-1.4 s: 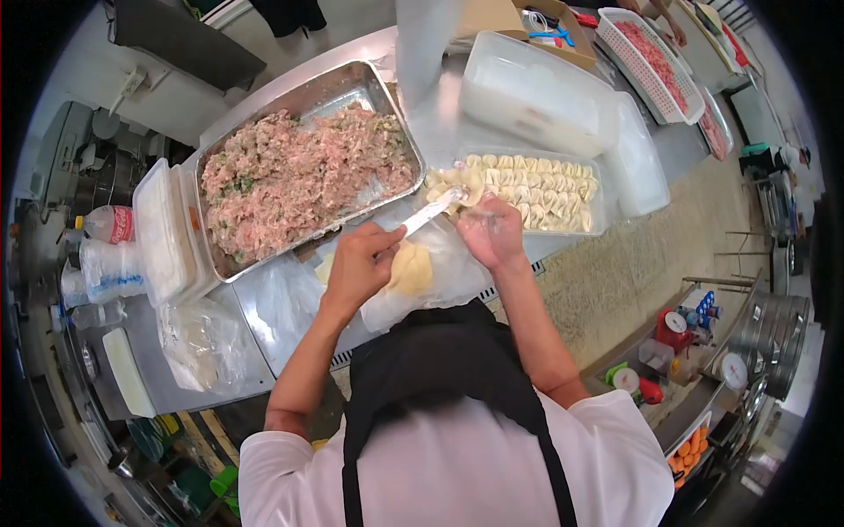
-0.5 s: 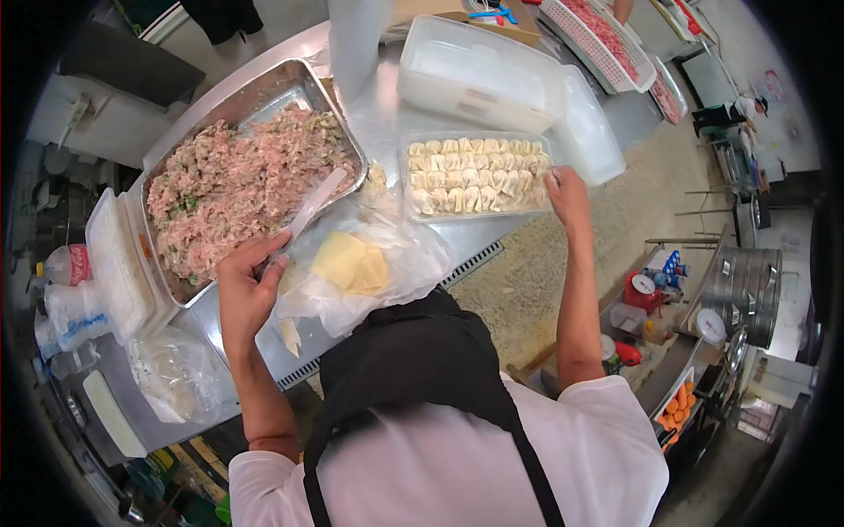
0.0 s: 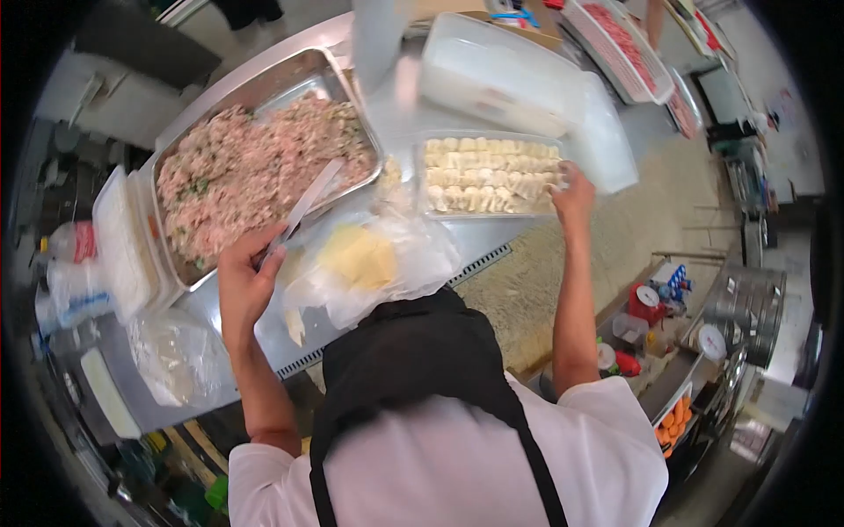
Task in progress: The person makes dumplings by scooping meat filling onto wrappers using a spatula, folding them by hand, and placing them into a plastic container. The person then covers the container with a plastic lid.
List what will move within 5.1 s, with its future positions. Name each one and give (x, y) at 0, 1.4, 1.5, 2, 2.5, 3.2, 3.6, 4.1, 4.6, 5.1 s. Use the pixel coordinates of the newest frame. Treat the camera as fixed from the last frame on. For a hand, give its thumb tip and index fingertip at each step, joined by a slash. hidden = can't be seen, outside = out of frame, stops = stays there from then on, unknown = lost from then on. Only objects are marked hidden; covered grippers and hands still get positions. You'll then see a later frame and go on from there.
metal spatula: (305, 204) (317, 183) (319, 192) (325, 190) (351, 208) (325, 193) (325, 193) (375, 195) (377, 224) (345, 210)
pale yellow dumpling wrapper: (356, 256) (419, 208) (419, 205) (418, 194) (394, 178) (386, 190) (393, 167) (401, 166) (424, 200) (567, 176)
left hand: (281, 252)/(281, 223) (294, 208)/(301, 200) (288, 215)/(300, 207) (300, 207)/(308, 202) (312, 238)/(329, 214) (294, 214)/(312, 196) (303, 223)/(315, 205) (346, 231)/(357, 211) (338, 260)/(351, 238) (311, 254)/(318, 228)
right hand: (553, 185)/(562, 170) (462, 193)/(435, 184) (464, 187)/(439, 179) (463, 177)/(443, 165) (422, 158)/(400, 153) (416, 170)/(399, 167) (436, 148)/(414, 141) (431, 151)/(406, 140) (404, 205)/(405, 186) (564, 169)/(567, 173)

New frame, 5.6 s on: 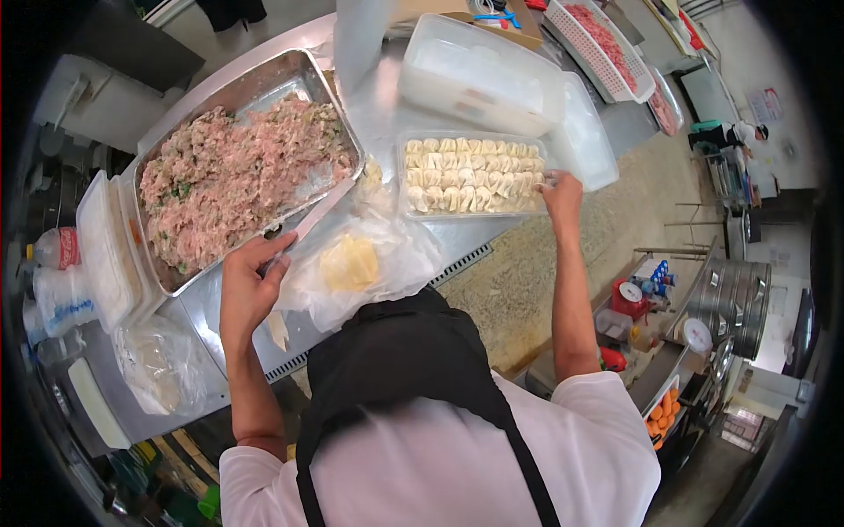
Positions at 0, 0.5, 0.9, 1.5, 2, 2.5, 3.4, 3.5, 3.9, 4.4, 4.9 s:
metal spatula: (313, 217) (281, 211) (279, 183) (291, 191) (298, 193) (302, 197) (293, 196) (293, 188) (307, 192) (354, 201) (360, 218)
pale yellow dumpling wrapper: (348, 262) (348, 262) (348, 260) (349, 256) (377, 235) (413, 204) (423, 171) (421, 171) (413, 182) (404, 178) (396, 186)
left hand: (284, 262)/(289, 236) (259, 260)/(260, 238) (257, 206)/(264, 189) (264, 207)/(271, 201) (275, 218)/(285, 210) (281, 220)/(295, 207) (265, 232)/(283, 203) (266, 214)/(280, 196) (276, 217)/(292, 198) (326, 238)/(335, 221) (324, 257)/(337, 236)
right hand: (537, 191)/(547, 178) (350, 283)/(344, 267) (359, 263)/(365, 250) (365, 261)/(372, 253) (400, 221)/(383, 216) (437, 191)/(404, 186) (444, 156)/(422, 147) (443, 156)/(421, 149) (432, 162)/(412, 156) (420, 160)/(398, 151) (379, 208)/(381, 174)

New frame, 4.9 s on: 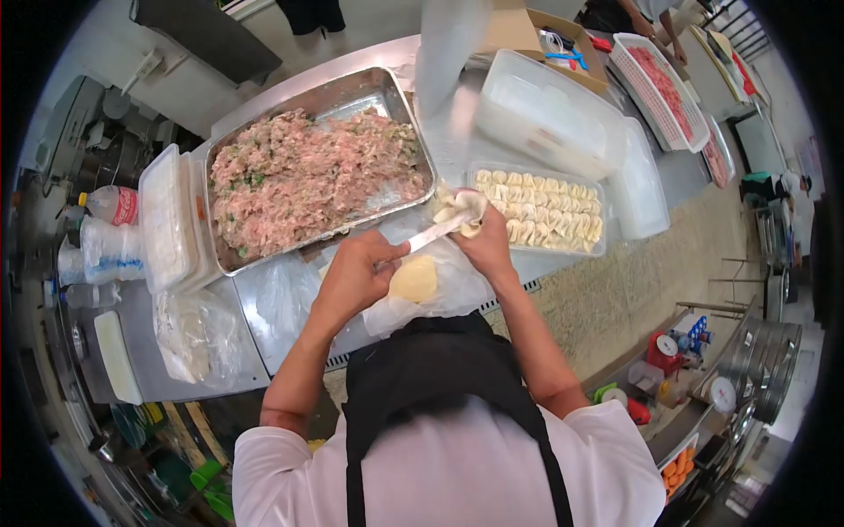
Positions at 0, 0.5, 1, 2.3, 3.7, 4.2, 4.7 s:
metal spatula: (431, 235) (375, 210) (370, 210) (391, 183) (385, 197) (415, 228) (379, 190)
pale yellow dumpling wrapper: (464, 211) (577, 219) (567, 232) hidden hidden hidden hidden
pale yellow dumpling wrapper: (414, 278) (414, 278) (414, 278) (466, 241) (483, 214) (467, 205) (484, 200)
left hand: (392, 264)/(407, 247) (340, 254)/(348, 228) (338, 253)/(344, 226) (375, 196)/(373, 197) (351, 212)/(355, 212) (381, 249)/(394, 237) (350, 207)/(354, 205)
right hand: (448, 228)/(453, 198) (570, 211)/(574, 221) (553, 239)/(566, 221) (499, 221)/(470, 215) (505, 200)/(486, 192) (490, 193)/(466, 182) (508, 189)/(487, 178)

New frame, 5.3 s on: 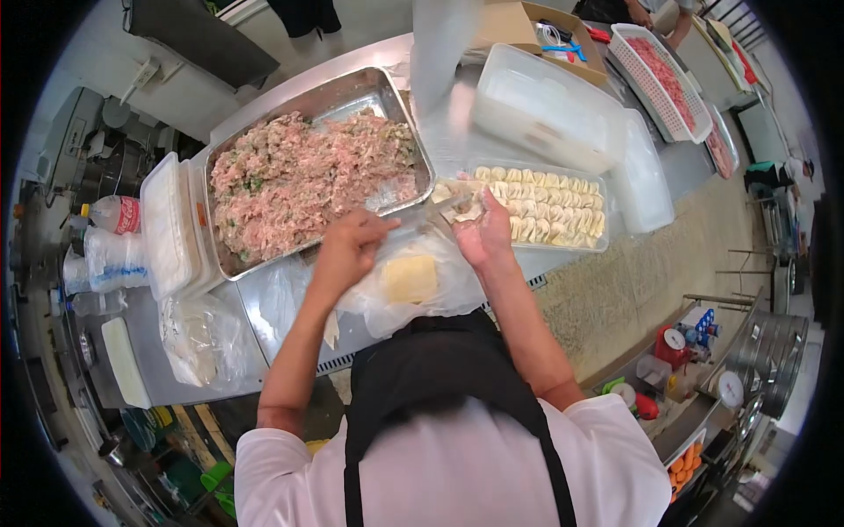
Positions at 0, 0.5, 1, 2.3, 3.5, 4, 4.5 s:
metal spatula: (421, 213) (423, 217) (391, 216) (352, 219) (372, 208) (375, 242) (409, 261)
pale yellow dumpling wrapper: (460, 202) (464, 192) (534, 218) hidden hidden hidden hidden
pale yellow dumpling wrapper: (409, 279) (409, 279) (409, 279) (409, 279) (412, 272) (478, 237) (465, 227)
left hand: (377, 240)/(397, 224) (386, 245)/(400, 229) (350, 256)/(364, 234) (334, 257)/(333, 234) (351, 241)/(347, 249) (378, 279)/(372, 270) (379, 292)/(395, 273)
right hand: (487, 184)/(460, 174) (487, 198)/(465, 176) (522, 210)/(518, 213) (403, 295)/(397, 286) (425, 261)/(424, 264) (498, 223)/(473, 222) (485, 206)/(458, 201)

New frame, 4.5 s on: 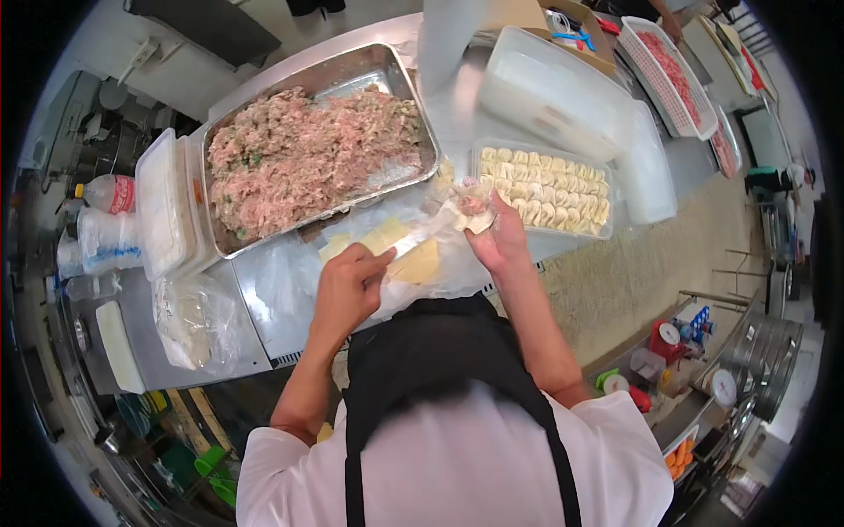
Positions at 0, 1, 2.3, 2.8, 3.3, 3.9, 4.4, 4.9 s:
metal spatula: (414, 238) (441, 245) (366, 200) (362, 191) (382, 158) (388, 178) (411, 212) (383, 170)
pale yellow dumpling wrapper: (471, 207) (466, 225) (567, 217) hidden hidden hidden hidden hidden
pale yellow dumpling wrapper: (414, 261) (414, 261) (414, 261) (383, 246) (486, 224) (491, 209) (468, 185) (486, 182)
left hand: (382, 270)/(399, 251) (402, 274)/(421, 254) (345, 244)/(347, 216) (325, 223)/(339, 201) (365, 170)/(369, 165) (361, 193)/(360, 196) (373, 244)/(396, 220) (353, 190)/(363, 178)
right hand: (493, 186)/(465, 180) (461, 217)/(463, 207) (557, 220)/(561, 204) (400, 251)/(404, 249) (513, 197)/(481, 197) (511, 201)/(496, 186) (487, 175)/(464, 164) (509, 171)/(491, 158)

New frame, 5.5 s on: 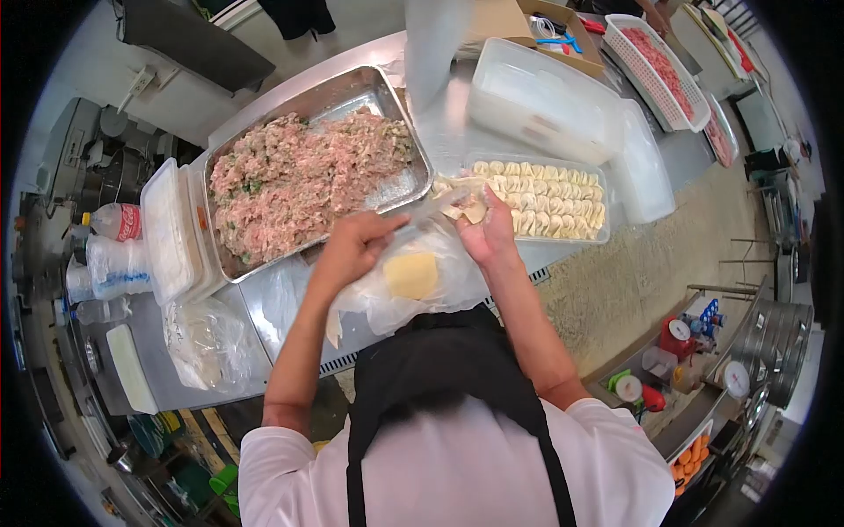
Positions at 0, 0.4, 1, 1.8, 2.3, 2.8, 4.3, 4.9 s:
metal spatula: (427, 208) (439, 214) (427, 229) (399, 228) (362, 225) (333, 222) (383, 198) (374, 207)
pale yellow dumpling wrapper: (463, 199) (476, 192) (489, 222) (597, 226) hidden hidden hidden hidden
pale yellow dumpling wrapper: (410, 274) (410, 274) (410, 274) (410, 274) (410, 274) (401, 274) (454, 246) (456, 230)
left hand: (386, 239)/(407, 221) (406, 247)/(423, 226) (383, 266)/(404, 242) (362, 266)/(374, 239) (345, 258)/(344, 231) (319, 255)/(318, 232) (351, 211)/(369, 198) (352, 220)/(368, 216)
right hand: (485, 185)/(462, 175) (492, 179)/(471, 167) (476, 221)/(475, 218) (590, 232)/(596, 213) (504, 247)/(501, 229) (408, 281)/(404, 273) (472, 226)/(445, 218) (477, 212)/(453, 206)

